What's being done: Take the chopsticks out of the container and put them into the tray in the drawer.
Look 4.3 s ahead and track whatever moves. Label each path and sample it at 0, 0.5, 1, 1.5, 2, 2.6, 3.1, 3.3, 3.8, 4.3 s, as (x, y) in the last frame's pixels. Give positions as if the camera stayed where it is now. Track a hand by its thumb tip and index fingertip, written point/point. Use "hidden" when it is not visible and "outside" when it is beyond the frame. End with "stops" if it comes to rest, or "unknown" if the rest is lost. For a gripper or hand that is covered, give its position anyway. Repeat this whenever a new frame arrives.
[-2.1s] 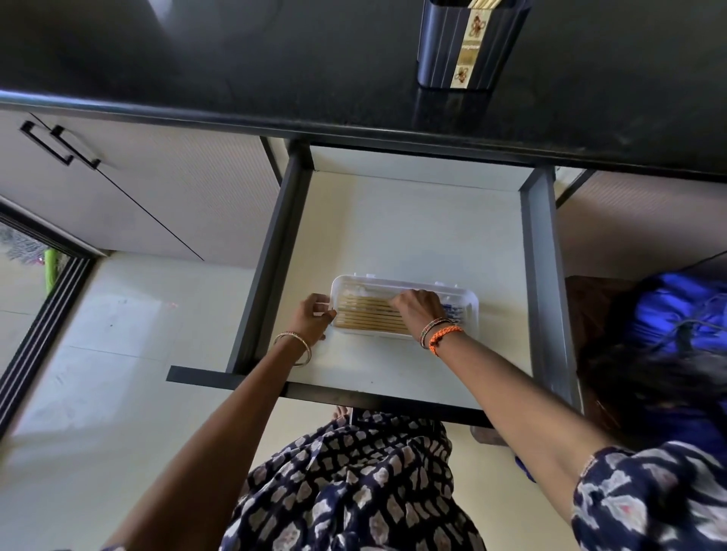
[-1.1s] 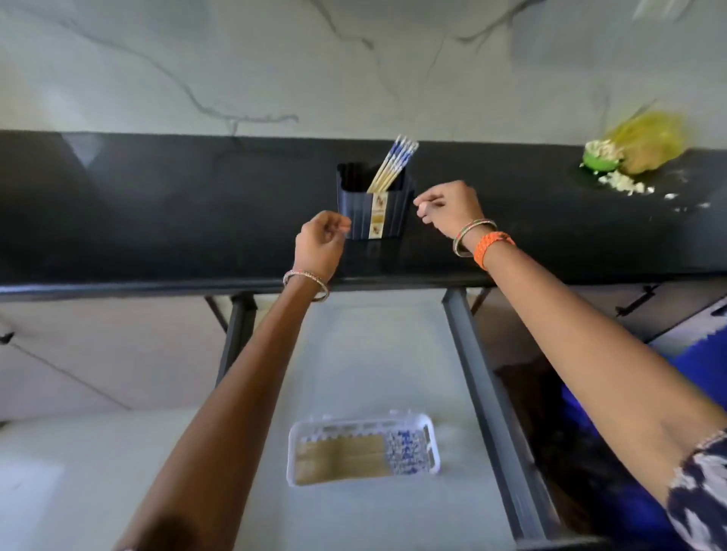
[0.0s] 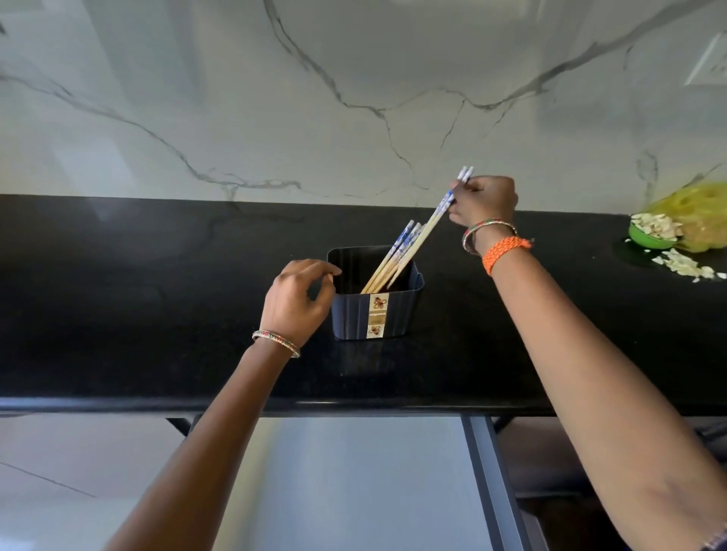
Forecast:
pair of wooden chopsticks with blue ends: (424, 232) (410, 347) outside outside outside hidden hidden hidden hidden hidden
left hand: (326, 277)/(339, 272) (313, 356)/(309, 373) outside outside outside outside outside outside (306, 369)/(322, 350) (358, 292)/(360, 284)
right hand: (451, 187)/(449, 201) (477, 323)/(470, 332) outside outside outside outside outside outside (406, 365)/(397, 364) (407, 237)/(411, 253)

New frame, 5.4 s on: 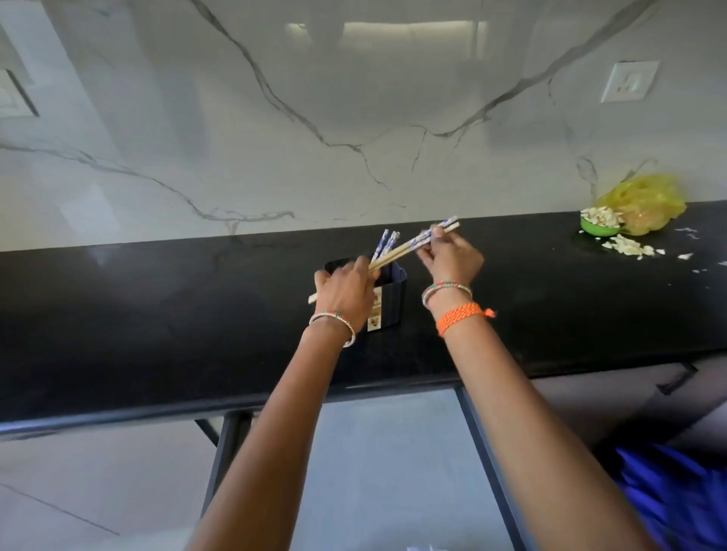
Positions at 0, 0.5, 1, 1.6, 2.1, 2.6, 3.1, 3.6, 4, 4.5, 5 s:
pair of wooden chopsticks with blue ends: (386, 259) (367, 519) outside hidden hidden hidden hidden hidden hidden hidden hidden
pair of wooden chopsticks with blue ends: hidden hidden hidden hidden (380, 265) (411, 272) outside outside hidden hidden hidden
left hand: (373, 270)/(368, 275) (323, 507)/(319, 529) outside (333, 301)/(340, 284) (329, 288)/(342, 283) (308, 329)/(319, 306) outside outside (321, 401)/(338, 385) (339, 297)/(349, 285) (345, 296)/(349, 282)
right hand: (427, 231)/(423, 232) (397, 518)/(356, 504) outside (413, 259)/(407, 260) (391, 236)/(394, 242) (480, 249)/(475, 258) outside outside (413, 392)/(410, 400) (397, 234)/(398, 228) (372, 227)/(377, 226)

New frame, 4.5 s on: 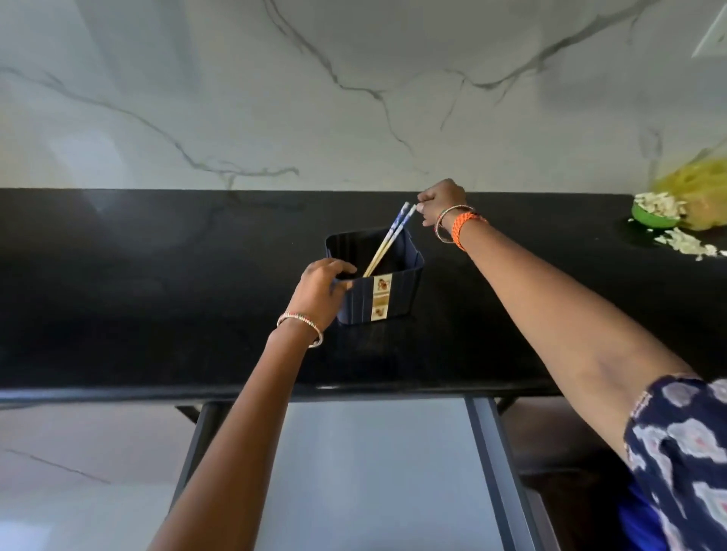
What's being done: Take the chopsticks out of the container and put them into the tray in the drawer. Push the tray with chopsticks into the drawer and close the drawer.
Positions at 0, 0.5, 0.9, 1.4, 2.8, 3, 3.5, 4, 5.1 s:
pair of wooden chopsticks with blue ends: (389, 241) (377, 236) (376, 244) (375, 411) hidden hidden hidden hidden hidden
clear plastic tray: outside outside outside outside outside outside outside (350, 436) hidden
kitchen drawer with grey sides and black handle: (346, 489) (346, 489) (346, 489) (346, 489) (346, 489) (361, 522) (360, 466) (360, 415) (357, 384)
left hand: (340, 282)/(353, 269) (347, 283)/(353, 266) (316, 304)/(331, 289) (247, 512)/(268, 487) outside outside outside (323, 523)/(323, 550) (326, 401)/(327, 371)
right hand: (417, 209)/(419, 201) (388, 198)/(394, 197) (383, 211)/(386, 208) (473, 446)/(471, 447) outside outside outside (375, 531)/(354, 525) (368, 410)/(359, 398)

